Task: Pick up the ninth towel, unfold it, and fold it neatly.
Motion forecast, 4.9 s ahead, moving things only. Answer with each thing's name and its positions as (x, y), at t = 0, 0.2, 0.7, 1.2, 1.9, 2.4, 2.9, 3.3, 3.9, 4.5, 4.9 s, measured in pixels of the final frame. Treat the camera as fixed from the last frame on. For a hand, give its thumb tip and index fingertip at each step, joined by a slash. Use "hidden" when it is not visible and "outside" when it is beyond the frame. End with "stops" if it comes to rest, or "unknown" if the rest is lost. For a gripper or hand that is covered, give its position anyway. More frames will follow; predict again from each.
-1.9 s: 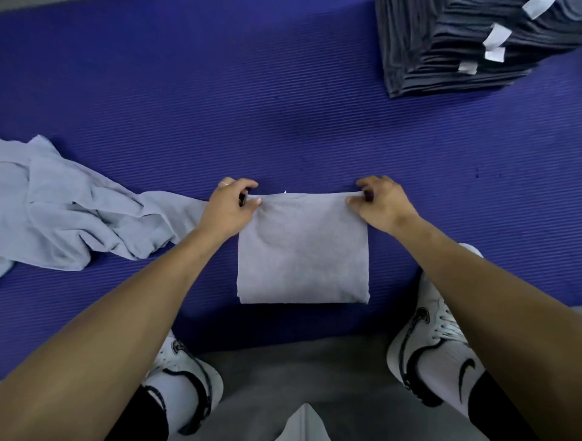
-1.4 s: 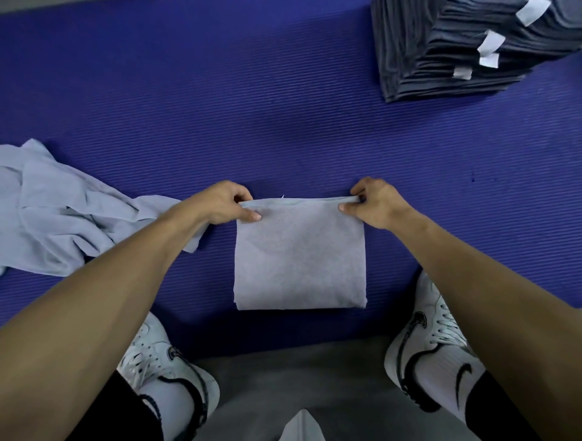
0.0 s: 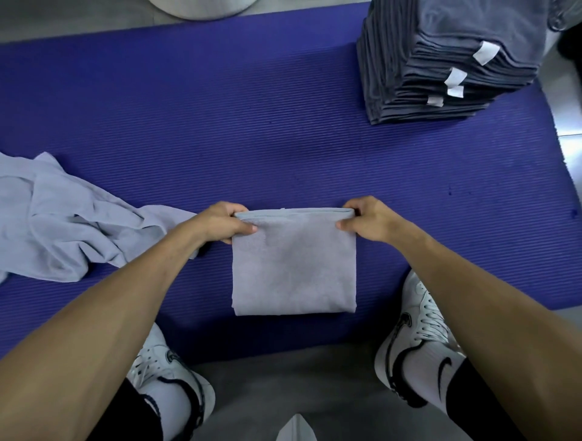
light grey towel: (295, 262) (296, 263) (296, 274) (301, 302) (302, 283) (297, 275) (292, 271) (290, 273) (292, 267) stops
left hand: (258, 229)/(257, 227) (259, 232)/(260, 227) (250, 267)/(261, 256) (251, 299)/(250, 289) (288, 241)/(289, 245) (255, 227)/(252, 231) (253, 258)/(240, 258) (242, 237)/(243, 240) (243, 227)/(238, 228) (257, 220)/(250, 220) (257, 227)/(253, 221)
right hand: (337, 222)/(337, 221) (343, 225)/(340, 218) (357, 246)/(355, 241) (369, 296)/(374, 297) (361, 266)/(363, 266) (341, 248)/(342, 248) (336, 234)/(336, 236) (328, 240)/(328, 232) (333, 228)/(331, 225) (335, 229)/(317, 212) (334, 230)/(334, 224)

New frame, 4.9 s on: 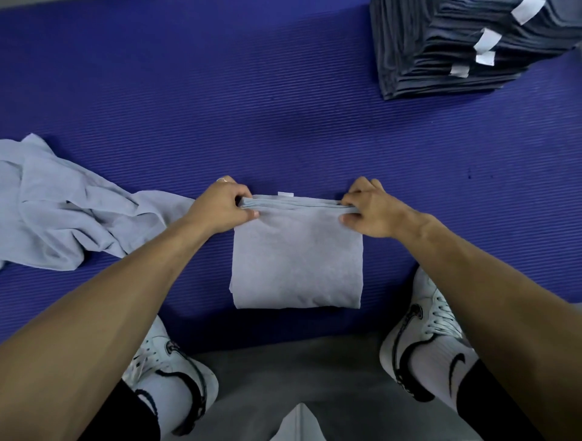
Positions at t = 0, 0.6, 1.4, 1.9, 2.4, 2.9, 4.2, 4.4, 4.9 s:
light grey towel: (297, 253) (298, 256) (361, 189) (570, 44) outside outside outside stops
left hand: (258, 214)/(254, 207) (262, 224)/(259, 213) (304, 177)/(289, 184) outside outside (472, 43)/outside outside outside (171, 201)/(184, 210)
right hand: (341, 217)/(341, 210) (338, 219)/(342, 212) (457, 180)/(453, 177) outside outside (544, 62)/outside outside outside (304, 141)/(296, 138)

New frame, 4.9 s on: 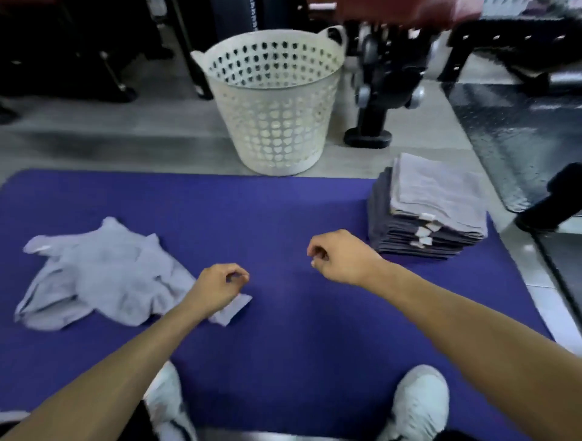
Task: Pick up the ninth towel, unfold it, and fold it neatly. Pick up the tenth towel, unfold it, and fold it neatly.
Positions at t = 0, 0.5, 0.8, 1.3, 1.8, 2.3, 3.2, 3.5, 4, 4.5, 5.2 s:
light grey towel with logo: (132, 273) (132, 273) (141, 276) (115, 277) (153, 348) (204, 329) (292, 340) (297, 343) (289, 336) (263, 318) (249, 319)
left hand: (242, 278)/(249, 283) (145, 308)/(149, 309) (165, 298)/(158, 295) (144, 282)/(143, 276) (125, 261)/(122, 247) (143, 291)/(144, 259) (290, 250)/(286, 245) (325, 275)/(317, 272) (317, 244)/(317, 251) (303, 251)/(304, 239) (283, 231)/(295, 243)
right hand: (315, 260)/(312, 258) (202, 284)/(198, 286) (214, 294)/(210, 295) (199, 295)/(196, 293) (175, 308)/(191, 280) (251, 257)/(243, 262) (336, 243)/(350, 253) (342, 233)/(341, 234) (370, 222)/(379, 221) (321, 226)/(324, 229) (310, 236)/(300, 218)

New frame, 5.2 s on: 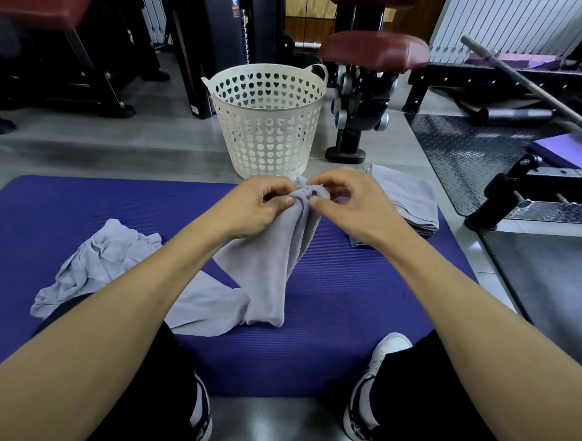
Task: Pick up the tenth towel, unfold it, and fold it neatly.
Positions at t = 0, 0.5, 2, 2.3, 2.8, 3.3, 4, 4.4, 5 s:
light grey towel with logo: (268, 259) (282, 255) (287, 249) (277, 271) (283, 265) (274, 225) outside outside outside
left hand: (292, 198)/(300, 205) (294, 221)/(293, 213) (258, 191)/(264, 195) (253, 220)/(239, 226) (245, 221)/(252, 216) (227, 125)/(230, 125) unknown
right hand: (310, 198)/(304, 186) (321, 190)/(321, 193) (344, 188)/(340, 189) (340, 187)/(348, 196) (344, 202)/(343, 199) (395, 119)/(386, 124) unknown

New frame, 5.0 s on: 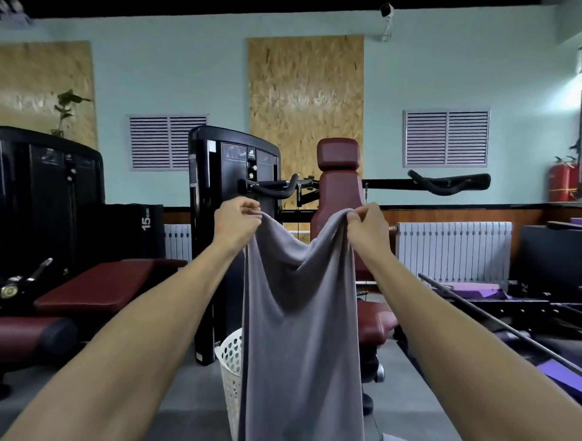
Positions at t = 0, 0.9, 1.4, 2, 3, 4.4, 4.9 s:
light grey towel with logo: (302, 336) outside outside outside outside outside outside
left hand: (257, 221)/(260, 209) outside outside outside outside outside outside
right hand: (354, 211)/(354, 213) outside outside outside outside outside outside

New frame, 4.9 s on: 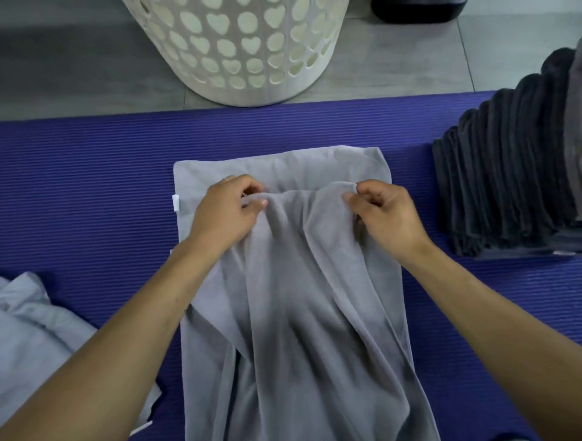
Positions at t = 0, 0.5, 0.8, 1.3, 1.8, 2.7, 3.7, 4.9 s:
light grey towel with logo: (296, 305) (311, 290) (311, 278) (315, 276) (306, 286) (270, 310) (270, 308) (265, 289)
left hand: (265, 199)/(264, 196) (360, 164)/(350, 168) (357, 163)/(352, 164) (361, 155)/(360, 156) (352, 167)/(350, 167) (186, 267)/(178, 267) (151, 244)/(163, 242) (180, 163)/(178, 160)
right hand: (347, 193)/(356, 213) (383, 168)/(378, 168) (378, 161)/(375, 159) (378, 156)/(369, 155) (362, 164)/(357, 164) (248, 225)/(251, 231) (248, 226)/(251, 232) (247, 210)/(250, 216)

